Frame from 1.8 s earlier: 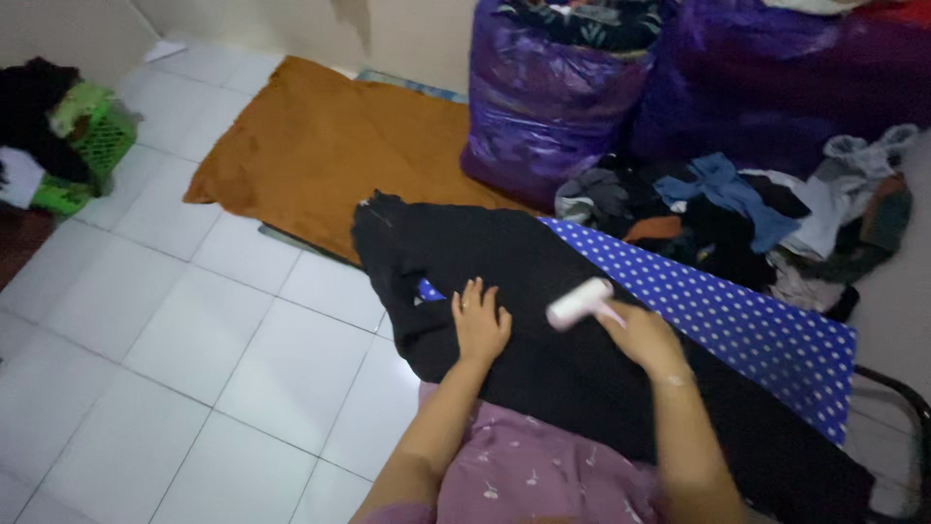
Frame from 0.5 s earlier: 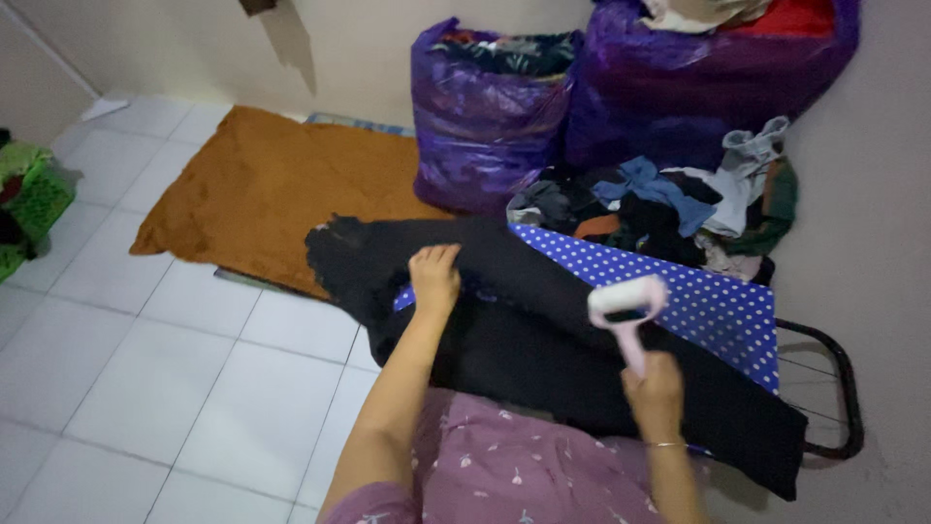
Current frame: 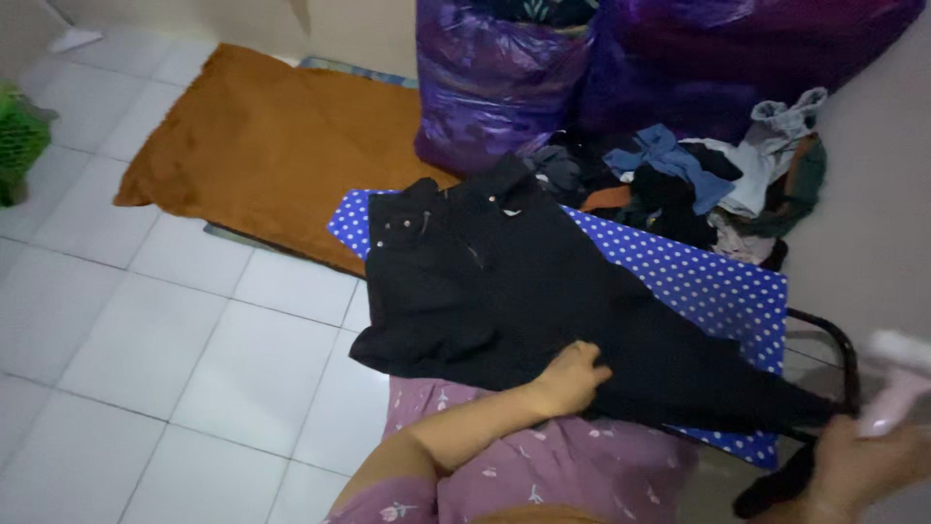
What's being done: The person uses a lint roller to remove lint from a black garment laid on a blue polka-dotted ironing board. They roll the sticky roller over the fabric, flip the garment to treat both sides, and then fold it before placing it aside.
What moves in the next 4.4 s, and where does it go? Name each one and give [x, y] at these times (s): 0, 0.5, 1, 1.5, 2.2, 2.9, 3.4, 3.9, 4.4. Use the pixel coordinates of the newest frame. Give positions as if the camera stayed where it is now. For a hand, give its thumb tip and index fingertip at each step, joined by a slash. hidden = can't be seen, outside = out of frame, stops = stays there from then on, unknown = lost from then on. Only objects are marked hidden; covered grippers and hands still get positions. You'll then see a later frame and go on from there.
pink lint roller: [902, 370] [636, 332] [559, 227] [609, 355] [565, 297] [505, 223] [572, 339] [511, 242] [564, 342]
left hand: [597, 383]/[607, 372] [507, 302]/[475, 244] [505, 298]/[469, 244] [499, 286]/[474, 250] [490, 267]/[480, 239] [475, 256]/[467, 234] stops
right hand: [850, 433]/[870, 435] [661, 369]/[671, 333] [560, 237]/[572, 219] [626, 377]/[626, 351] [581, 315]/[585, 297] [514, 248]/[519, 224] [591, 359]/[592, 331] [521, 271]/[525, 245] [583, 364]/[581, 337]

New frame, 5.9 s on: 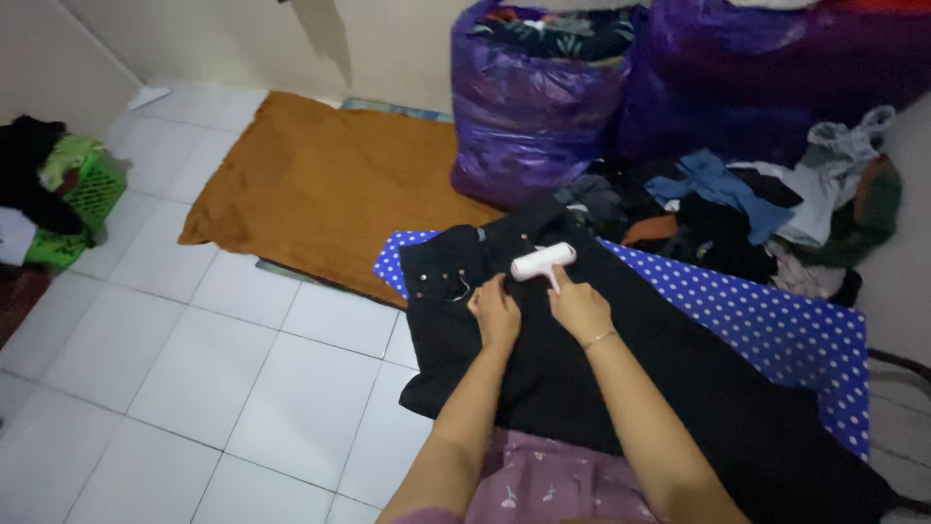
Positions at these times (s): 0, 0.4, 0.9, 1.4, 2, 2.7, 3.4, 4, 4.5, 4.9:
pink lint roller: [545, 265] [596, 355] [553, 277] [607, 373] [579, 233] [615, 345] [618, 380] [534, 246] [666, 418] [681, 381]
left hand: [506, 293]/[503, 274] [507, 296]/[516, 284] [506, 295]/[512, 280] [507, 292]/[514, 278] [508, 295]/[511, 279] [512, 296]/[515, 283] [506, 297]/[509, 282] [501, 296]/[500, 282] [520, 297]/[514, 283] [601, 334]/[569, 292]
right hand: [550, 294]/[556, 265] [614, 389]/[612, 356] [562, 309]/[565, 280] [629, 393]/[628, 366] [582, 255]/[588, 233] [633, 377]/[632, 350] [635, 407]/[632, 374] [538, 278]/[544, 248] [688, 437]/[680, 408] [700, 418]/[701, 383]

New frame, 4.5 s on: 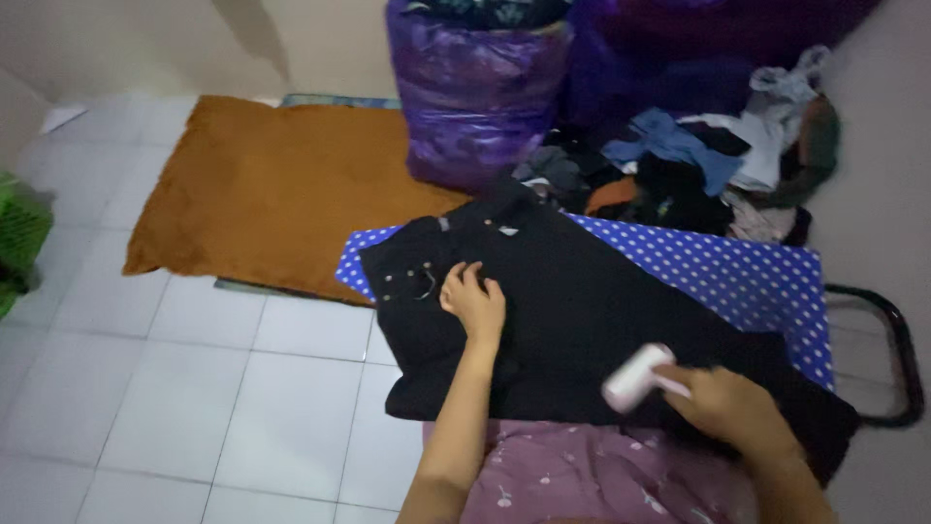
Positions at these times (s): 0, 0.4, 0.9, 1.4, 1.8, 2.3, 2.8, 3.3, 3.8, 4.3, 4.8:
pink lint roller: [643, 378] [654, 341] [564, 229] [694, 342] [769, 350] [858, 242] [737, 243] [694, 351] hidden hidden hidden
black trousers: [582, 320] [582, 320] [582, 320] [582, 320] [595, 317] [596, 317] [564, 327] [553, 325] [596, 255] [577, 267] [588, 298]
left hand: [490, 282]/[482, 268] [573, 307]/[537, 270] [545, 290]/[521, 266] [559, 353]/[548, 295] [541, 363]/[547, 309] [545, 306]/[547, 286] [483, 308]/[452, 283] [408, 291]/[409, 287] [381, 218]/[394, 211] [413, 246]/[419, 236] [422, 318]/[409, 304]
right hand: [666, 393]/[655, 368] [675, 373]/[672, 341] [574, 255]/[572, 227] [702, 398]/[691, 373] [724, 428]/[738, 391] [807, 314]/[814, 311] [707, 317]/[698, 304] [675, 421]/[679, 401] [856, 358]/[857, 357] [865, 285]/[864, 282] [875, 356]/[871, 350]

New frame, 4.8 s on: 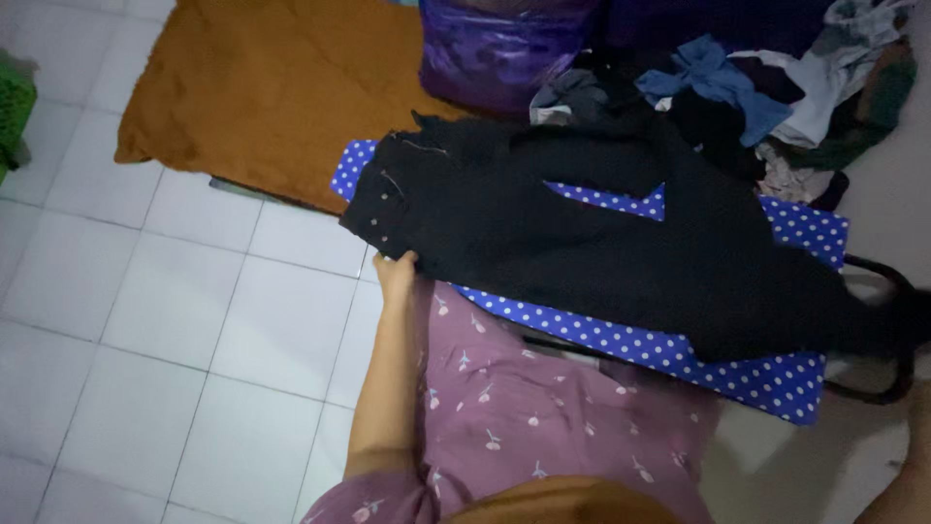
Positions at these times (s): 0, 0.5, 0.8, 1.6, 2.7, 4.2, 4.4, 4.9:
pink lint roller: hidden [682, 229] [635, 237] [640, 237] [639, 242] [744, 286] [643, 259] [504, 223]
black trousers: [589, 247] [557, 257] [557, 257] [552, 242] [589, 248] stops
left hand: [414, 250]/[403, 234] [551, 261]/[537, 205] [494, 205]/[472, 165] [434, 177]/[418, 145] [541, 261]/[517, 206] [501, 233]/[472, 207] [486, 229]/[468, 206] [482, 239]/[441, 210]
right hand: [888, 338]/[886, 332] [672, 293]/[676, 270] [620, 287]/[618, 272] [624, 291]/[623, 278] [628, 295]/[649, 273] [748, 284]/[742, 270] [667, 273]/[657, 249] [545, 237]/[540, 231]

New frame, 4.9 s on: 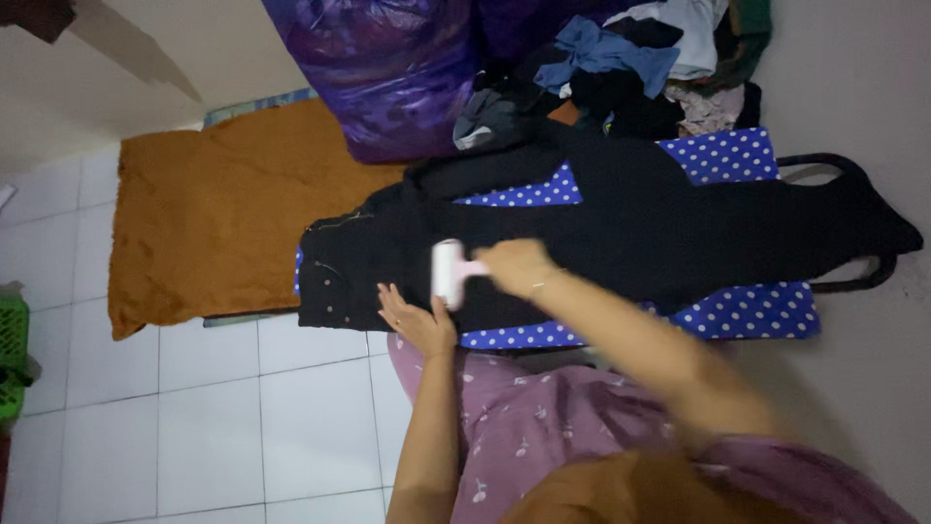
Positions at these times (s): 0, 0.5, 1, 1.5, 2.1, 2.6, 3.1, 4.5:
pink lint roller: [452, 272] [664, 251] [419, 275] [703, 247] [439, 256] [696, 233] [505, 252] [455, 285]
left hand: [438, 294]/[392, 283] [439, 287]/[397, 277] [439, 296]/[382, 294] [450, 289]/[408, 276] [475, 291]/[429, 271] [481, 291]/[441, 263] [446, 288]/[412, 274] [331, 326]/[315, 320]
right hand: [494, 270]/[489, 266] [722, 229]/[724, 234] [462, 260]/[463, 260] [757, 228]/[762, 230] [489, 260]/[488, 257] [762, 220]/[765, 216] [557, 243]/[557, 239] [481, 284]/[481, 272]

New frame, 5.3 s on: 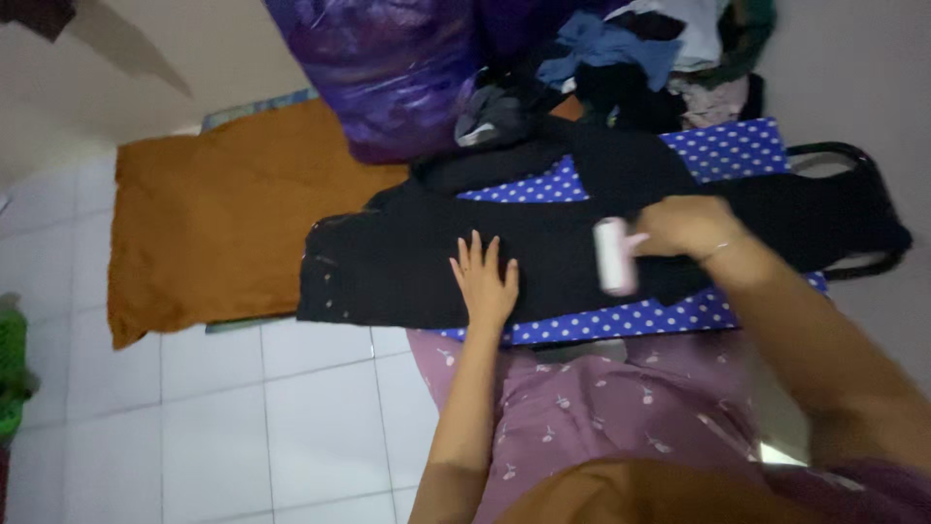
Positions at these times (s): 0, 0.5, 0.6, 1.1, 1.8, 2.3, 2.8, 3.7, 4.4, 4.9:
pink lint roller: [618, 255] [619, 247] [554, 249] [632, 244] [455, 249] [670, 259] [667, 270] [638, 236] [616, 219] [622, 273]
left hand: [512, 263]/[494, 240] [490, 265]/[476, 244] [474, 268]/[462, 250] [466, 266]/[465, 254] [449, 271]/[414, 262] [479, 273]/[455, 252] [577, 297]/[533, 244] [582, 315]/[522, 247] [571, 320]/[512, 255] [569, 330]/[512, 254]
right hand: [633, 253]/[641, 242] [623, 244]/[635, 227] [568, 248]/[579, 238] [645, 244]/[655, 233] [468, 259]/[473, 247] [690, 251]/[710, 243] [678, 311]/[690, 279] [643, 268]/[658, 237] [619, 251]/[637, 225] [634, 294]/[644, 270]

